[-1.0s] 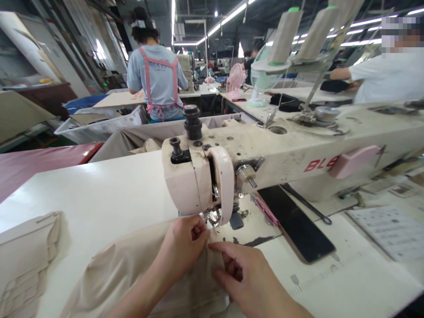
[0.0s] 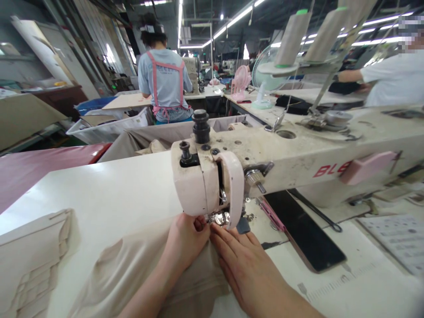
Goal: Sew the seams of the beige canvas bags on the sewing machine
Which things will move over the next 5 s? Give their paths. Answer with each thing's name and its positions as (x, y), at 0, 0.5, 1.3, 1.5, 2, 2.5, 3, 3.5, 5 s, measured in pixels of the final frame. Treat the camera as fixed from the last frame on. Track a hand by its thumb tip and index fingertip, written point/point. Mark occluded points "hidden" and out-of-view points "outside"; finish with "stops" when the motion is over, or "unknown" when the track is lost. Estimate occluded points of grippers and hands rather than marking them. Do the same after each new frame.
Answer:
beige canvas bag: (149, 272) (148, 269) (147, 260) (140, 266) (143, 268) (144, 251) (146, 236) (143, 240) (141, 241)
left hand: (203, 227)/(205, 231) (203, 222)/(209, 223) (216, 281)/(220, 267) (213, 271)/(220, 274) (208, 282)/(223, 264) (214, 247)/(216, 246) (201, 235)/(214, 236) (216, 236)/(215, 238) (208, 232)/(214, 237)
right hand: (226, 254)/(208, 231) (227, 253)/(211, 230) (234, 257)/(221, 248) (243, 281)/(227, 287) (237, 297)/(214, 278) (233, 263)/(214, 254) (233, 257)/(209, 235) (233, 258)/(214, 245) (242, 252)/(216, 233)

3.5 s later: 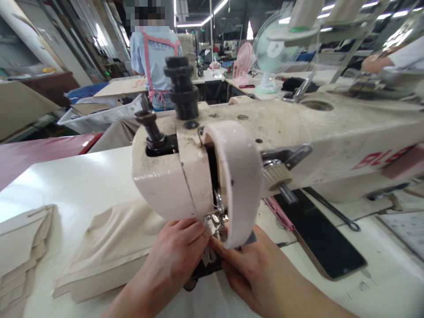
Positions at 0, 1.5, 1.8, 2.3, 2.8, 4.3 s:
beige canvas bag: (125, 246) (123, 247) (123, 246) (122, 246) (124, 242) outside
left hand: (212, 240)/(212, 240) (204, 233)/(210, 239) (203, 233)/(208, 240) (201, 224)/(206, 232) (200, 217)/(204, 217) (187, 305)/(187, 284)
right hand: (232, 263)/(210, 248) (243, 256)/(213, 235) (241, 254)/(210, 235) (239, 248)/(213, 236) (239, 248)/(220, 241) outside/(197, 264)

